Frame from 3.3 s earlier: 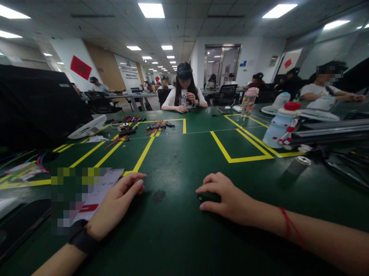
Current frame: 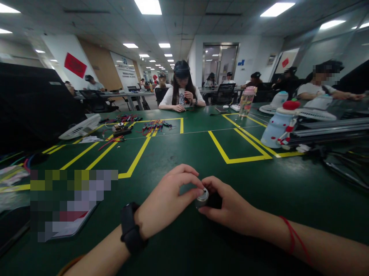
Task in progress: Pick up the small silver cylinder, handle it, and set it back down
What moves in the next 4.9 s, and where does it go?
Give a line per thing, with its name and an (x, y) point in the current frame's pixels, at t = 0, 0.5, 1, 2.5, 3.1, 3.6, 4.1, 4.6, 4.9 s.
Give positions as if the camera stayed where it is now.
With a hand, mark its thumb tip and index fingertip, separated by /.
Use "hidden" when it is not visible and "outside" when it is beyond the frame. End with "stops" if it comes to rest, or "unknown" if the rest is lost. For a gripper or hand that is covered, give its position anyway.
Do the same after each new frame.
small silver cylinder: (201, 199) (208, 194) (239, 175) (303, 169) (303, 169) (304, 169) (244, 172) (204, 196) (205, 196)
tiny metal nut: (204, 191) (196, 197) (197, 201) hidden hidden hidden hidden (204, 190) (203, 194)
left hand: (202, 190)/(207, 192) (194, 193)/(196, 196) (162, 180)/(166, 178) (139, 186)/(141, 183) (138, 187)/(142, 184) (139, 188)/(142, 184) (141, 189)/(144, 185) (169, 191)/(175, 182) (206, 190)/(213, 193)
right hand: (203, 213)/(198, 191) (210, 207)/(207, 190) (237, 182)/(238, 166) (312, 162)/(314, 160) (311, 162)/(315, 162) (307, 172)/(311, 162) (252, 181)/(252, 167) (208, 209)/(206, 185) (206, 213)/(205, 181)

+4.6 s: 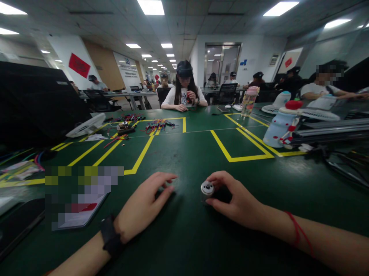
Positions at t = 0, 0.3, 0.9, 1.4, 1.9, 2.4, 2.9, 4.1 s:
small silver cylinder: (207, 192) (208, 192) (210, 190) (303, 166) stops
tiny metal nut: (207, 186) (205, 190) (202, 196) (201, 198) (200, 202) hidden hidden hidden
left hand: (173, 186)/(178, 178) (209, 185)/(215, 188) (199, 195)/(202, 190) (136, 177)/(141, 174) (140, 180)/(142, 174) (142, 182)/(144, 176) (142, 183)/(144, 177) (142, 185)/(144, 178)
right hand: (211, 204)/(208, 181) (209, 207)/(208, 177) (212, 201)/(209, 179) (298, 167)/(306, 157) (204, 205)/(201, 197) (316, 159)/(318, 158) (313, 159)/(317, 158) (309, 167)/(316, 162)

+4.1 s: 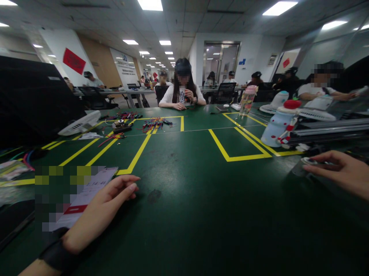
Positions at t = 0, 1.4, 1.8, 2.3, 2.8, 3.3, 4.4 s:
small silver cylinder: (303, 167) (203, 192) (207, 191) (288, 163) (305, 168) stops
left hand: (137, 185)/(139, 179) (204, 184)/(208, 186) (200, 199)/(200, 197) (139, 176)/(143, 178) (140, 180)/(142, 182) (143, 181)/(145, 182) (142, 183)/(144, 184)
right hand: (306, 167)/(313, 162) (203, 206)/(203, 180) (207, 202)/(205, 180) (281, 167)/(286, 156) (221, 198)/(215, 179) (296, 155)/(297, 153) (304, 166)/(310, 162)

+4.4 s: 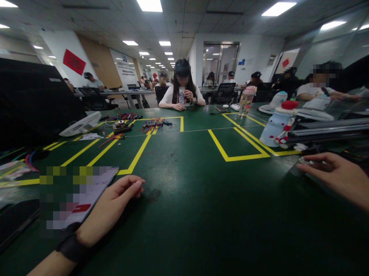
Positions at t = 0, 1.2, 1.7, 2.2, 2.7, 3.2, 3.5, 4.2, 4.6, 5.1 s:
small silver cylinder: (300, 166) (200, 189) (201, 189) (205, 187) (259, 167) (304, 167) stops
tiny metal nut: hidden (200, 186) (200, 192) (200, 197) (197, 197) (197, 197) hidden hidden hidden hidden
left hand: (142, 183)/(144, 183) (143, 183)/(146, 184) (201, 182)/(206, 185) (199, 199)/(198, 196) (137, 179)/(142, 180) (137, 182)/(140, 182) (137, 183)/(141, 184) stops
right hand: (301, 166)/(307, 161) (200, 202)/(198, 181) (199, 204)/(198, 185) (206, 200)/(204, 183) (258, 173)/(259, 159) (247, 184)/(244, 167) (207, 191)/(205, 191) (308, 160)/(312, 160) (311, 158)/(313, 162) (310, 163)/(310, 158)

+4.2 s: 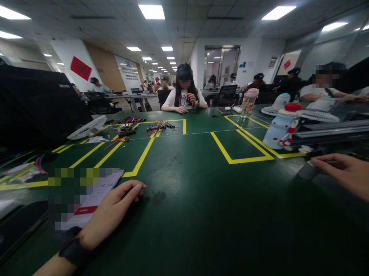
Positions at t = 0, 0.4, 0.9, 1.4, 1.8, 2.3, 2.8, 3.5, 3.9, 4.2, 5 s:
small silver cylinder: (310, 170) (310, 170) (310, 170) (309, 168) (226, 185) (207, 192) (209, 190) (296, 164) (306, 166) stops
tiny metal nut: hidden hidden hidden hidden hidden (207, 187) (200, 185) (201, 200) (201, 200) hidden hidden
left hand: (142, 187)/(146, 187) (142, 187)/(145, 188) (142, 188)/(146, 187) (142, 188)/(146, 189) (143, 187)/(146, 188) (172, 184)/(176, 182) (201, 187)/(203, 188) (142, 180)/(145, 177) (144, 182)/(146, 180) stops
right hand: (314, 162)/(317, 163) (316, 161)/(319, 164) (316, 165)/(315, 160) (302, 169)/(315, 163) (231, 193)/(230, 177) (208, 206)/(207, 179) (210, 203)/(209, 177) (291, 167)/(295, 155) (242, 191)/(237, 174) (216, 188)/(213, 187) (314, 157)/(320, 158)

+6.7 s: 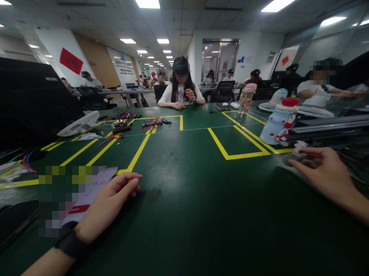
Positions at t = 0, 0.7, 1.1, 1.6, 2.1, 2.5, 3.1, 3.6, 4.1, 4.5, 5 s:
small silver cylinder: (293, 158) (201, 189) (208, 187) (240, 170) (277, 166) (301, 163) stops
tiny metal nut: hidden (201, 185) (194, 179) (198, 196) (198, 196) hidden hidden hidden hidden hidden hidden
left hand: (139, 181)/(141, 177) (179, 184)/(185, 179) (193, 180)/(196, 180) (164, 180)/(168, 177) (135, 178)/(140, 176) (139, 183)/(142, 180) (140, 184)/(141, 179) stops
right hand: (289, 163)/(300, 152) (204, 205)/(204, 176) (210, 199)/(205, 177) (240, 177)/(239, 161) (270, 169)/(278, 149) (216, 185)/(213, 183) (305, 155)/(307, 155) (307, 156)/(311, 156) (309, 155)/(314, 155) (311, 155)/(317, 155) (304, 163)/(308, 158)

